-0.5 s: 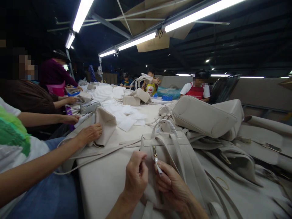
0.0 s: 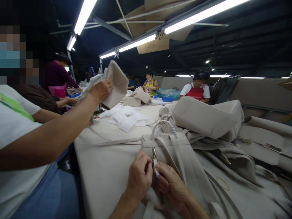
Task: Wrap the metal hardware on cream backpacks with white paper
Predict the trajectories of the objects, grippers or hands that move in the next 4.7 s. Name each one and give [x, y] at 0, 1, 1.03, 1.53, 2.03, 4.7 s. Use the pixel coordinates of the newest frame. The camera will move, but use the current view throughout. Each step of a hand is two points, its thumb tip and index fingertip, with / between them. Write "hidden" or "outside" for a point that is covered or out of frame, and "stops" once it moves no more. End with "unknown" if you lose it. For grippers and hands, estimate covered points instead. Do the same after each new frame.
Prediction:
cream backpack: [172, 173] [172, 173] [172, 173] [172, 173] [173, 173] [106, 119]
left hand: [149, 162]/[153, 167] [154, 164]/[150, 169] [155, 164]/[151, 169] [144, 153]/[146, 163] [149, 158]/[151, 159] unknown
right hand: [156, 162]/[158, 173] [150, 171]/[149, 175] [150, 171]/[149, 175] [149, 178]/[147, 178] [209, 172]/[198, 166] [264, 195]/[252, 193]

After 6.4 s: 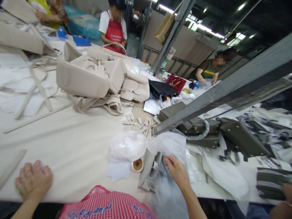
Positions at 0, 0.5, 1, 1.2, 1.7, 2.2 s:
right hand: [166, 159]/[162, 159] [156, 196]/[151, 192] [127, 169]/[123, 159] [126, 159]/[121, 151] [123, 173]/[119, 178] [126, 174]/[121, 177]

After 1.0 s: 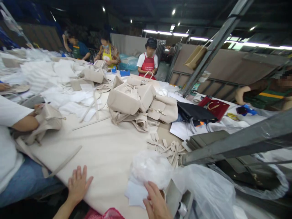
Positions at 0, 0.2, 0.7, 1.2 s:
left hand: [88, 177]/[84, 168] [89, 177]/[84, 169] [111, 166]/[109, 160] [144, 150]/[146, 154]
right hand: [148, 193]/[144, 179] [147, 181]/[143, 169] [142, 198]/[137, 201] [145, 199]/[139, 201]

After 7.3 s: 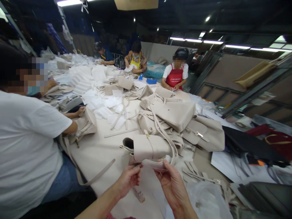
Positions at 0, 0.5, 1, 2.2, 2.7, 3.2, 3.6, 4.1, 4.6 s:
cream backpack: [148, 155] [147, 154] [145, 150] [147, 146] [146, 146] [146, 145] [147, 146] [147, 148] [149, 150]
translucent plastic bag of paper pieces: [206, 201] [206, 201] [206, 201] [206, 201] [205, 207] [199, 210] [197, 209] stops
white paper strip: hidden hidden hidden hidden hidden hidden outside [178, 199] [141, 180]
left hand: [141, 167]/[142, 169] [142, 166]/[143, 168] [143, 162]/[142, 164] [144, 155]/[140, 154] [143, 156]/[140, 155] [142, 155]/[139, 155] [144, 155]/[140, 154] [142, 155]/[140, 156] [138, 156]/[136, 158]
right hand: [164, 160]/[160, 161] [163, 154]/[157, 154] [159, 162]/[153, 170] outside outside outside outside [188, 205]/[187, 211] [142, 176]/[143, 175]

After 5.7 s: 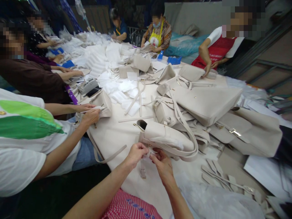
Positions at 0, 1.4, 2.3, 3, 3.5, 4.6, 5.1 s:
cream backpack: [165, 141] [165, 140] [165, 140] [165, 142] [166, 141] [160, 136] [162, 137]
left hand: [151, 149]/[146, 151] [151, 151]/[149, 152] [151, 151]/[150, 152] [151, 152]/[150, 154] [151, 153]/[149, 157] [154, 151]/[151, 150] [155, 151]/[151, 150]
right hand: [150, 154]/[152, 150] [150, 150]/[152, 148] [149, 152]/[152, 150] [150, 150]/[149, 151] [151, 149]/[149, 149] outside unknown

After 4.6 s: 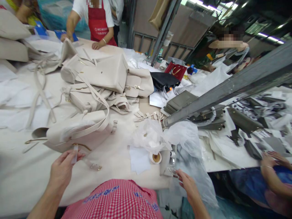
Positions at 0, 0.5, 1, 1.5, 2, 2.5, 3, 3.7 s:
white paper strip: [75, 155] [75, 155] [68, 159] [69, 160] [71, 156] [69, 160] [67, 162] [69, 167]
left hand: [78, 150]/[77, 152] [78, 150]/[76, 151] [71, 156]/[74, 160] [69, 160]/[74, 164] [66, 165]/[73, 155] [69, 163]/[73, 158] [69, 163]/[61, 165] [69, 161]/[72, 162]

